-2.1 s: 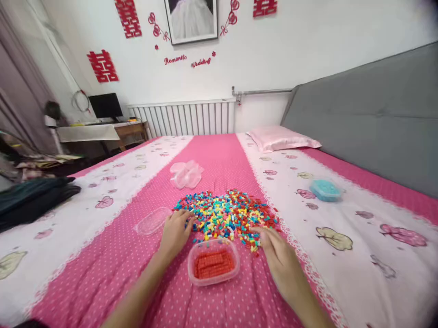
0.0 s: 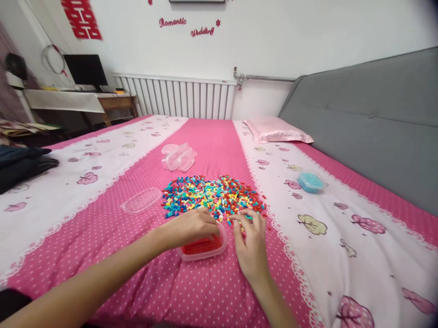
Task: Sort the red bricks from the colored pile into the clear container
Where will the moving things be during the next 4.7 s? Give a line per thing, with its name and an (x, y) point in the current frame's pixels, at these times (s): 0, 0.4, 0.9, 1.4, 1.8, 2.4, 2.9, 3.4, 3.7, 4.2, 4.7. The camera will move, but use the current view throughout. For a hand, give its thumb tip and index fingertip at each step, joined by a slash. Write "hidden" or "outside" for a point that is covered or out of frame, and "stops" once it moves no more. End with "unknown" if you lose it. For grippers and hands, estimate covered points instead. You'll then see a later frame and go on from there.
left hand: (218, 236)/(215, 242) (218, 231)/(216, 237) (219, 228)/(210, 231) (220, 228)/(211, 232) (219, 230)/(211, 233) (217, 229)/(212, 230) (216, 230)/(211, 230) (219, 229)/(212, 233) (220, 225)/(212, 228) (204, 227)/(212, 229) (178, 236)/(185, 235)
right hand: (238, 221)/(229, 218) (245, 217)/(235, 214) (245, 218)/(236, 215) (245, 219)/(235, 215) (245, 219)/(235, 215) (245, 220)/(235, 215) (244, 220)/(235, 215) (244, 220)/(235, 216) (241, 220)/(233, 215) (210, 233)/(203, 227) (218, 230)/(209, 234)

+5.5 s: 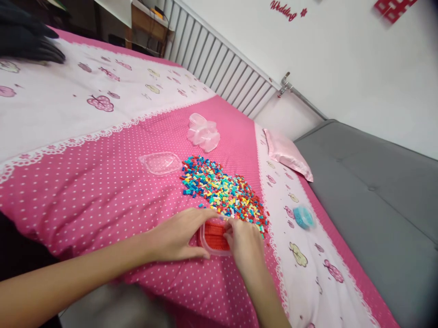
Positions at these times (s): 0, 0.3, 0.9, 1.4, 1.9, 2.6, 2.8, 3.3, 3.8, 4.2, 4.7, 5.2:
clear plastic container with red bricks: (218, 236) (219, 236) (218, 236) (219, 236) (218, 236) (220, 237) (219, 238) (212, 239) (213, 232) (210, 230) (211, 232) (212, 234)
left hand: (211, 258)/(219, 219) (210, 256)/(220, 219) (212, 259)/(220, 220) (213, 261)/(220, 221) (212, 260)/(221, 225) (212, 260)/(223, 222) (208, 263)/(221, 223) (203, 263)/(215, 222) (201, 241)/(220, 221) (197, 238)/(218, 217) unknown
right hand: (234, 234)/(225, 230) (232, 234)/(224, 232) (234, 236)/(225, 232) (233, 235)/(224, 230) (234, 233)/(224, 230) (241, 223)/(228, 223) (255, 224)/(246, 220) (253, 233)/(250, 221) (269, 234)/(265, 224) (278, 221)/(270, 213) (268, 220)/(262, 211) (266, 222)/(262, 216)

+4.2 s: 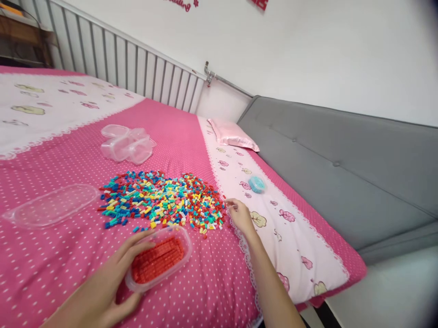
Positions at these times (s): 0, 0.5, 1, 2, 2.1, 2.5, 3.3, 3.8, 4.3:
clear plastic container with red bricks: (159, 258) (161, 259) (163, 260) (161, 266) (160, 267) (161, 268) (159, 269) (161, 268) (163, 265)
small red brick: hidden (218, 207) (219, 210) (175, 239) hidden hidden hidden hidden hidden
right hand: (231, 207)/(223, 203) (224, 211)/(216, 205) (222, 213)/(217, 210) (186, 241)/(179, 242) (186, 243)/(178, 242) (185, 242)/(178, 244) (185, 240)/(177, 244) (184, 239)/(177, 248) (193, 220)/(193, 218)

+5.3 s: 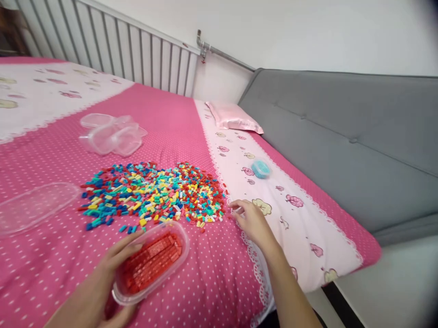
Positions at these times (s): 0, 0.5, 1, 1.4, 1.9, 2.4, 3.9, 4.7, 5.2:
clear plastic container with red bricks: hidden hidden (153, 261) (152, 262) (155, 266) (155, 266) (147, 272) stops
small red brick: hidden hidden (222, 194) (222, 197) (214, 197) (188, 221) hidden hidden hidden
right hand: (236, 214)/(228, 208) (221, 196)/(216, 190) (221, 198)/(217, 193) (222, 198)/(218, 200) (216, 199)/(213, 198) (191, 220)/(189, 224) (153, 277)/(146, 289) (146, 267)/(147, 275) (152, 270)/(145, 282)

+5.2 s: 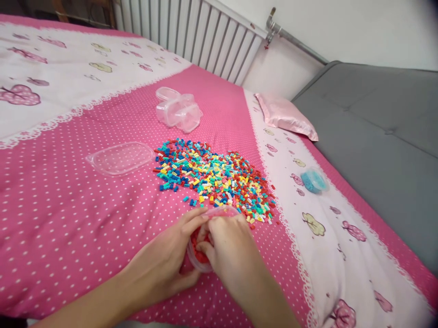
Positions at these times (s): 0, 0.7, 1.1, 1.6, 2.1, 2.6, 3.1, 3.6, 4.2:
left hand: (194, 260)/(211, 218) (193, 259)/(209, 215) (193, 259)/(210, 215) (192, 262)/(209, 218) (191, 260)/(209, 217) (193, 259)/(210, 218) (199, 264)/(207, 229) (200, 250)/(201, 241) (203, 254)/(206, 248)
right hand: (207, 240)/(202, 248) (205, 242)/(201, 241) (203, 244)/(201, 241) (205, 244)/(202, 240) (203, 239)/(202, 240) (205, 238)/(201, 237) (222, 229)/(210, 229) (224, 243)/(209, 239) (233, 238)/(215, 233)

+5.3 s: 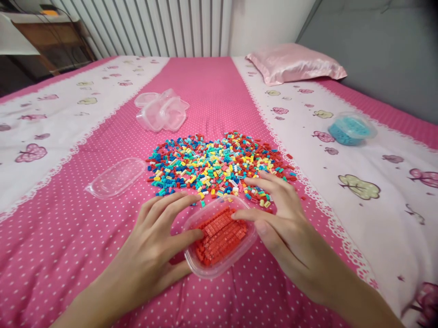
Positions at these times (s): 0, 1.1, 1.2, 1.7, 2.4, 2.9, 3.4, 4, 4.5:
clear plastic container with red bricks: (220, 236) (218, 237) (218, 235) (211, 227) (208, 225) (207, 227) (210, 232) (217, 243) (220, 243)
small red brick: hidden hidden hidden hidden hidden (275, 173) (268, 175) (218, 213) (217, 226)
left hand: (197, 247)/(204, 236) (199, 258)/(207, 222) (202, 274)/(189, 203) (202, 241)/(185, 202) (195, 238)/(183, 204) (194, 244)/(185, 206) (195, 250)/(187, 211) (197, 266)/(194, 220) (204, 271)/(196, 221)
right hand: (255, 220)/(232, 216) (274, 204)/(249, 200) (285, 194)/(259, 188) (291, 176)/(275, 170) (277, 174)/(268, 168) (274, 175)/(270, 170) (271, 176)/(266, 177) (219, 213)/(220, 212) (228, 225)/(214, 234)

